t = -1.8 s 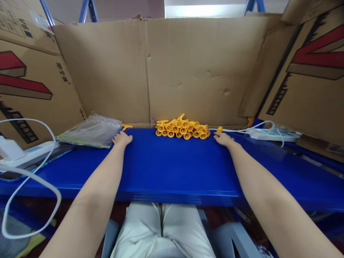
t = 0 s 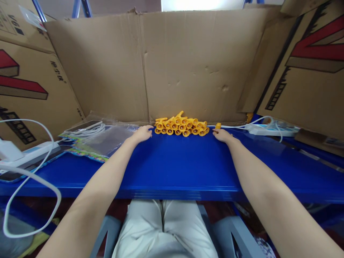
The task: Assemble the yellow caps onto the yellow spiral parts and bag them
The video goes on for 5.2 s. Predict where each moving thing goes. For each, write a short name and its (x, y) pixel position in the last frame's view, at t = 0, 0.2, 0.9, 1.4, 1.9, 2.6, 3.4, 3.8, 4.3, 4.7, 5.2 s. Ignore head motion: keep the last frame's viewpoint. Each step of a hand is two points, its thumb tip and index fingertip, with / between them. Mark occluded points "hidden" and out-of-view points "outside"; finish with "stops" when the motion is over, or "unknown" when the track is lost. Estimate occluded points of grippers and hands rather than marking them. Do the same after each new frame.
yellow T-handled spiral part: (133, 130) (135, 130) (142, 131) (142, 133) (141, 135) (152, 136) (156, 136) stops
yellow cap: (218, 127) (218, 127) (218, 127) (220, 123) (212, 106) (175, 134) stops
clear plastic bag with colorful header: (109, 140) (109, 141) (102, 135) stops
left hand: (150, 132)/(153, 128) (147, 131)/(151, 128) (137, 136)/(140, 128) (147, 136)/(145, 131) (140, 138)/(140, 136) (150, 140)/(153, 136) (155, 141)/(157, 138) (157, 140)/(158, 138) stops
right hand: (213, 132)/(212, 130) (213, 132)/(212, 130) (213, 132)/(212, 130) (215, 130)/(214, 126) (209, 111)/(211, 104) (181, 138)/(174, 134) (175, 139)/(172, 131) (174, 131)/(176, 135) (174, 132)/(178, 138) (175, 129)/(177, 139) (175, 127)/(177, 141)

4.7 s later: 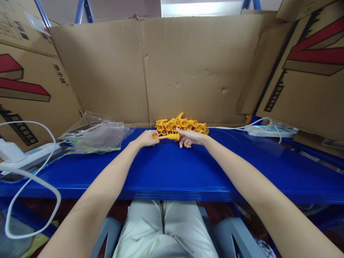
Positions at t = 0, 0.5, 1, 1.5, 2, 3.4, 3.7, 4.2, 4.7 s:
yellow T-handled spiral part: (157, 137) (159, 138) (158, 137) (157, 137) (157, 137) (158, 136) (158, 135) (168, 117) hidden
yellow cap: (174, 137) (174, 137) (172, 136) (172, 136) (171, 136) (171, 136) (172, 135) (178, 114) hidden
left hand: (158, 141)/(158, 139) (159, 142)/(160, 139) (158, 141)/(159, 138) (161, 141)/(159, 137) (161, 141)/(157, 138) (162, 141)/(158, 137) (163, 139)/(158, 135) (158, 134)/(157, 129) (155, 136)/(155, 137)
right hand: (175, 130)/(177, 141) (175, 128)/(177, 142) (174, 133)/(176, 140) (175, 128)/(176, 142) (173, 139)/(175, 137) (173, 130)/(175, 140) (173, 130)/(171, 133) (177, 112)/(178, 110) (170, 121)/(166, 122)

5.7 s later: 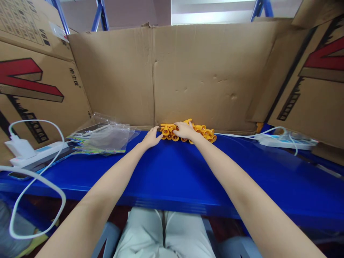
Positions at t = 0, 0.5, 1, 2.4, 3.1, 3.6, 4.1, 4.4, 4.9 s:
pile of yellow corkscrews: (188, 133) (192, 132) (201, 133) stops
clear plastic bag with colorful header: (109, 138) (109, 138) (109, 138) (111, 134) (147, 131) (147, 136) (146, 137) stops
yellow capped corkscrew: hidden hidden hidden hidden hidden (194, 123) (167, 141) (167, 144) (172, 142)
left hand: (162, 135)/(160, 128) (172, 129)/(172, 128) (185, 133)/(180, 129) (123, 131)/(120, 129) (148, 139)/(159, 137) (143, 142)/(149, 145) (145, 139)/(146, 143) (153, 140)/(147, 142) (157, 147)/(154, 145)
right hand: (174, 130)/(174, 125) (177, 129)/(178, 126) (190, 131)/(189, 126) (193, 135)/(192, 128) (193, 135)/(192, 129) (196, 130)/(193, 122) (176, 145)/(169, 136) (175, 149)/(171, 143) (180, 144)/(178, 141)

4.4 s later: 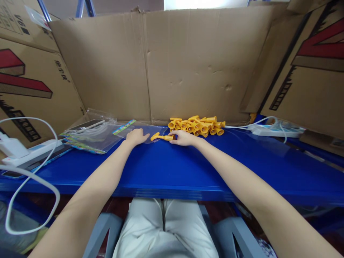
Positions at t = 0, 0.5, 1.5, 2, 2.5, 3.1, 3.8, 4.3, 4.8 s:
clear plastic bag with colorful header: (140, 133) (140, 132) (144, 136) (147, 129) (153, 118) (160, 127) (162, 134) (157, 138) (152, 137)
yellow capped corkscrew: (163, 138) (169, 135) (158, 140) (154, 131) (151, 124) (158, 131) (156, 133) (148, 139) (141, 141)
left hand: (149, 134)/(143, 136) (154, 141)/(150, 139) (136, 130)/(131, 127) (129, 129)/(130, 124) (130, 123)/(133, 118) (142, 126)/(143, 121) (148, 130)/(148, 125) (147, 132)/(147, 126) unknown
right hand: (171, 142)/(168, 136) (176, 137)/(174, 134) (164, 144)/(162, 139) (162, 137)/(160, 130) (162, 131)/(156, 123) (165, 134)/(164, 132) (163, 137)/(161, 132) (160, 142)/(156, 135) (183, 125)/(181, 122)

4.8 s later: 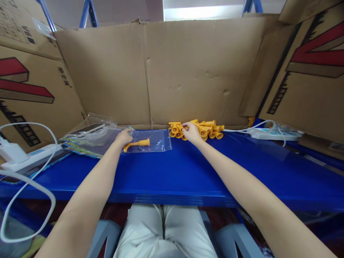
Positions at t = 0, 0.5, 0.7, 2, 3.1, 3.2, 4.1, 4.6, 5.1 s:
yellow capped corkscrew: hidden hidden (174, 134) (165, 140) (159, 142) (158, 143) (153, 141) (152, 141) (146, 139)
right hand: (182, 129)/(180, 126) (176, 135)/(174, 126) (175, 136)/(172, 128) (173, 140)/(171, 136) (163, 145)/(161, 142) (161, 147)/(161, 144) (160, 145)/(160, 140) (160, 146)/(158, 140) (180, 132)/(175, 127)

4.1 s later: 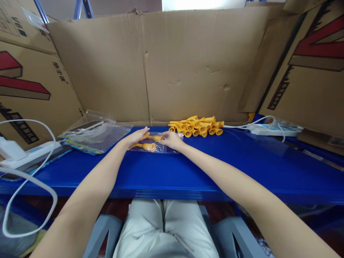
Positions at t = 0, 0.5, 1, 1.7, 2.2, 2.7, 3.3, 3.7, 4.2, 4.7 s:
yellow capped corkscrew: hidden hidden hidden (178, 125) (178, 125) (187, 112) (177, 141) (174, 139) (168, 136) (165, 137)
left hand: (147, 127)/(151, 128) (151, 132)/(152, 134) (143, 135)/(141, 132) stops
right hand: (159, 142)/(160, 137) (159, 143)/(158, 137) (180, 128)/(174, 124) (173, 133)/(173, 131) (174, 134)/(174, 130) (180, 111)/(181, 110) (177, 144)/(176, 141) (180, 141)/(179, 142) (173, 137)/(174, 139) (171, 138)/(170, 137)

